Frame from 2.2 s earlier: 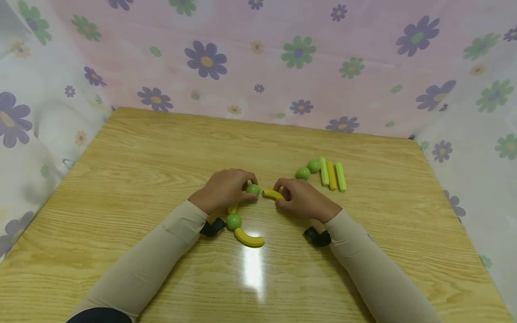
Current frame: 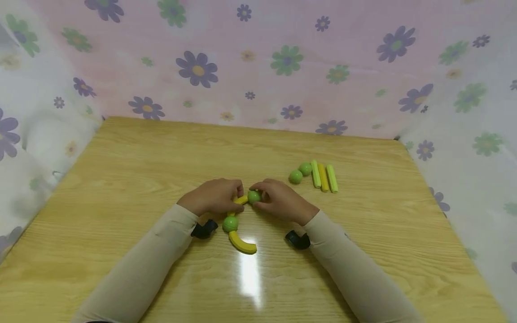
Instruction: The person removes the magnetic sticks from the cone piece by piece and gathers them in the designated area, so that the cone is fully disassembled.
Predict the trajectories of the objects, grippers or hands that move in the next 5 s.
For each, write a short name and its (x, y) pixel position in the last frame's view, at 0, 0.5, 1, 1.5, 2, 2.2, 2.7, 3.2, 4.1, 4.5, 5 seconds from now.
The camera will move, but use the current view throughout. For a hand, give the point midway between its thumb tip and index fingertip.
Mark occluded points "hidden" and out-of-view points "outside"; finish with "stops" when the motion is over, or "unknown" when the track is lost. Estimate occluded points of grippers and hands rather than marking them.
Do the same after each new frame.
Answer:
green magnetic ball: (254, 196) (255, 195) (264, 179) (281, 167) (280, 173) stops
curved yellow magnetic stick: (238, 203) (238, 201) (235, 202) (236, 201) (237, 201) (237, 201) (237, 201) (236, 201) (246, 206) (248, 206) (278, 190)
green magnetic ball: (230, 223) (229, 222) (227, 222) (228, 221) (228, 221) (228, 221) (229, 221) (230, 220) (232, 215) stops
curved yellow magnetic stick: (241, 245) (239, 243) (236, 243) (237, 242) (238, 242) (238, 242) (238, 242) (238, 242) (227, 240) (219, 236) (220, 234)
left hand: (246, 205) (247, 204) (245, 203) (246, 203) (247, 203) (247, 203) (247, 203) (243, 206) (238, 219) stops
right hand: (256, 199) (256, 197) (266, 180) (284, 169) (283, 174) (283, 175) (283, 174) (274, 175) (249, 209) (253, 207) (279, 193)

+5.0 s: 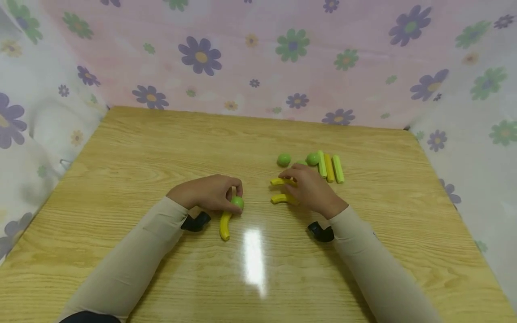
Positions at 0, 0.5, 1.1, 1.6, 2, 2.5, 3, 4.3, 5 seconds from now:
green magnetic ball: (238, 203) (238, 203) (241, 200) (245, 197) (244, 195) (245, 195) (246, 195) (248, 192) (250, 194)
curved yellow magnetic stick: (224, 224) (224, 223) (226, 219) (230, 215) (229, 214) (230, 212) stops
right hand: (284, 185) (286, 189) (284, 183) (267, 185) (250, 195) (248, 196) (247, 197) (251, 194) (252, 196)

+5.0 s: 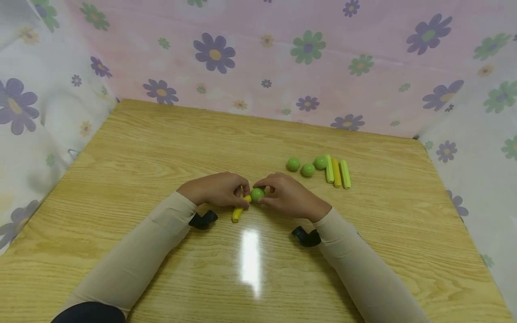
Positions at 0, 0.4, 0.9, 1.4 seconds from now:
green magnetic ball: (258, 195) (265, 189) (304, 151) (304, 156)
right hand: (260, 196) (269, 190) (308, 151) (309, 156)

